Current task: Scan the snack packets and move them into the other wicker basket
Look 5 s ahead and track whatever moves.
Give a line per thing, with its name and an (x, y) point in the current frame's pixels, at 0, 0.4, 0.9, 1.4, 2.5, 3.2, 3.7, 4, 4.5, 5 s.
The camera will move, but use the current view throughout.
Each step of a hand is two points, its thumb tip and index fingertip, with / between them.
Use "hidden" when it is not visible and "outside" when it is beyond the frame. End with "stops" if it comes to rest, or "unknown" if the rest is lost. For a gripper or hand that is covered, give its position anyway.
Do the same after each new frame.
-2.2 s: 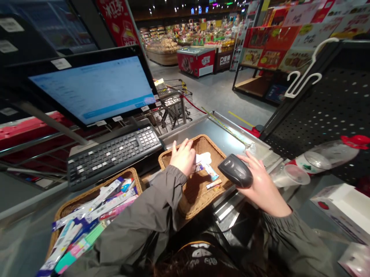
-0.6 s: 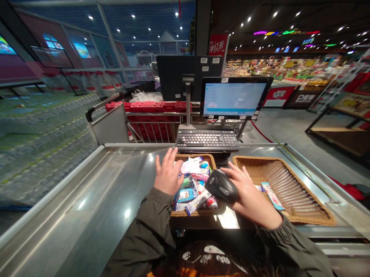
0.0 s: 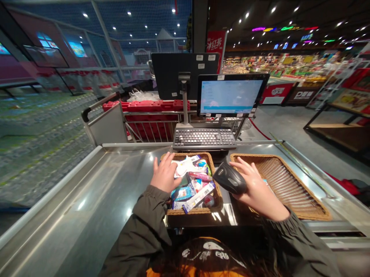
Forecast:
black handheld barcode scanner: (230, 178) (236, 179) (264, 177) (332, 185) (343, 191) (325, 174) (259, 175) (242, 179) (234, 182) (234, 185)
flat pink and white candy packet: (184, 167) (191, 182) hidden hidden hidden hidden hidden hidden hidden hidden
small brown snack stick packet: (278, 205) (278, 205) (278, 205) (278, 205) hidden (282, 153) (226, 148) (205, 153) (202, 158) (202, 159)
left hand: (179, 176)/(179, 172) (185, 186)/(186, 180) (209, 176)/(210, 169) (262, 190)/(263, 182) unknown
right hand: (237, 190)/(227, 176) (242, 189)/(233, 172) (270, 189)/(261, 175) (331, 196)/(327, 182) (342, 198)/(338, 187) (320, 184)/(320, 170) (265, 182)/(253, 167) (247, 187)/(237, 171) (238, 192)/(229, 177) (240, 194)/(229, 178)

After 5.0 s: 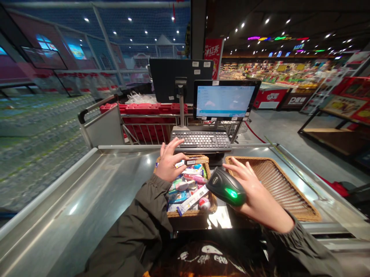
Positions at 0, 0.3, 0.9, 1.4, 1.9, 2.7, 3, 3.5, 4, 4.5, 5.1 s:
black handheld barcode scanner: (226, 186) (230, 184) (230, 183) (269, 181) (329, 202) (320, 193) (321, 194) (333, 192) (284, 179) (238, 180) (220, 184)
white and purple snack stick packet: (247, 182) (247, 182) (247, 182) (247, 182) (247, 182) (248, 188) (250, 192) (274, 176) (246, 159) (203, 156) (189, 160)
left hand: (184, 164)/(187, 162) (181, 167)/(182, 165) (182, 169)/(183, 162) (214, 173)/(216, 164) (253, 185)/(254, 176) (245, 185)/(244, 181) (250, 188)/(248, 183) (266, 172)/(266, 171) (237, 153)/(238, 156) (192, 160)/(194, 158) (176, 164)/(178, 161)
right hand: (232, 195)/(221, 179) (236, 192)/(226, 175) (235, 192)/(226, 175) (273, 192)/(266, 177) (328, 212)/(324, 197) (317, 201)/(316, 185) (318, 202)/(316, 186) (329, 200)/(329, 186) (288, 188)/(281, 174) (243, 188)/(234, 173) (225, 191)/(217, 178)

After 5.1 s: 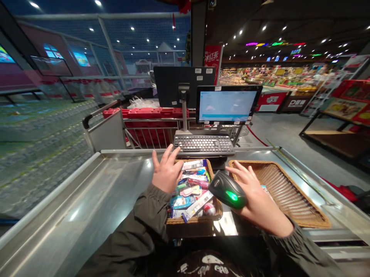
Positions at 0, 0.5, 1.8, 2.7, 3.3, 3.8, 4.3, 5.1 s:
black handheld barcode scanner: (227, 189) (231, 192) (334, 204) (334, 207) (332, 203) (333, 202) (333, 199) (331, 199)
white and purple snack stick packet: (193, 165) (183, 165) (191, 165) stops
light blue snack packet: (267, 192) (267, 192) (267, 192) hidden hidden (264, 190) (261, 184) (258, 200)
left hand: (181, 169)/(183, 166) (174, 173)/(174, 173) (257, 188)/(263, 182) unknown
right hand: (232, 197)/(223, 183) (237, 200)/(227, 186) (331, 214)/(329, 198) (337, 217)/(331, 204) (332, 211)/(329, 199) (332, 210)/(328, 197) (332, 207)/(330, 195) (329, 206)/(327, 194)

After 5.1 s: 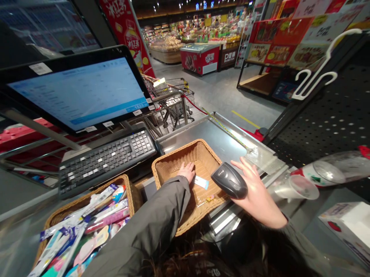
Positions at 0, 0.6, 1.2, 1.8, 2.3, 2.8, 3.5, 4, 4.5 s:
black handheld barcode scanner: (230, 180) (231, 183) (213, 187) (176, 208) (123, 259) outside outside (98, 275) outside
light blue snack packet: (200, 182) (201, 182) (186, 174) (132, 198) (72, 239) (43, 263) (32, 248) (45, 249) hidden
left hand: (193, 174)/(195, 172) (192, 178)/(197, 175) (169, 175)/(177, 168) (117, 211)/(119, 196) (60, 255)/(64, 234) outside/(35, 258) (29, 263)/(24, 254) (48, 256)/(43, 253) outside/(43, 262)
right hand: (228, 190)/(227, 175) (231, 193)/(228, 176) (214, 200)/(210, 182) (185, 220)/(172, 203) (134, 268)/(115, 251) outside outside/(93, 269) outside/(93, 265) outside/(73, 270)

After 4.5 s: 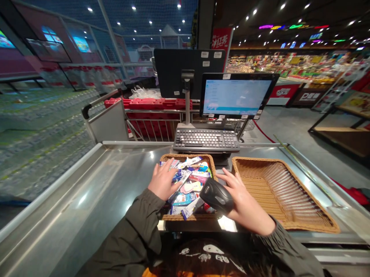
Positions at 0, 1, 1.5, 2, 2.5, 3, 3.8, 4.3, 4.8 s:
black handheld barcode scanner: (217, 195) (356, 215) (334, 204) (325, 198) (329, 198) (324, 197) (252, 193) (221, 202) (217, 202)
yellow lollipop in clear wrapper: (285, 216) (285, 216) (276, 218) (279, 211) (282, 203) (286, 171) (214, 162) (192, 170) (188, 168)
left hand: (180, 182)/(178, 174) (265, 212)/(277, 210) (271, 217)/(273, 212) (274, 226)/(275, 222) (275, 193)/(273, 196) (272, 163)/(270, 167) (199, 165)/(199, 168) (174, 175)/(177, 177) (170, 176)/(174, 177)
right hand: (223, 204)/(213, 187) (353, 226)/(351, 200) (334, 212)/(328, 195) (325, 206)/(320, 192) (326, 207)/(326, 189) (323, 207)/(320, 190) (259, 202)/(248, 186) (223, 211)/(216, 191) (220, 211)/(212, 193)

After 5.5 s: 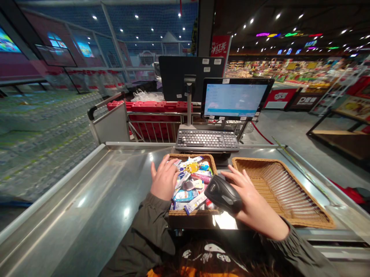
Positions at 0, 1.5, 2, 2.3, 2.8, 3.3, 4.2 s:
black handheld barcode scanner: (223, 194) (212, 204) (196, 209) (193, 211) (191, 196) (144, 194) (150, 192)
yellow lollipop in clear wrapper: (193, 167) (201, 181) stops
left hand: (177, 172)/(179, 175) (222, 213)/(224, 209) (218, 226)/(220, 218) (216, 228)/(214, 220) (215, 215)/(215, 211) (163, 202)/(161, 205) (158, 206)/(160, 211)
right hand: (226, 202)/(218, 185) (221, 237)/(214, 194) (269, 173)/(265, 174) (272, 182)/(268, 185) (223, 233)/(216, 198) (219, 198)/(218, 187) (244, 197)/(246, 188)

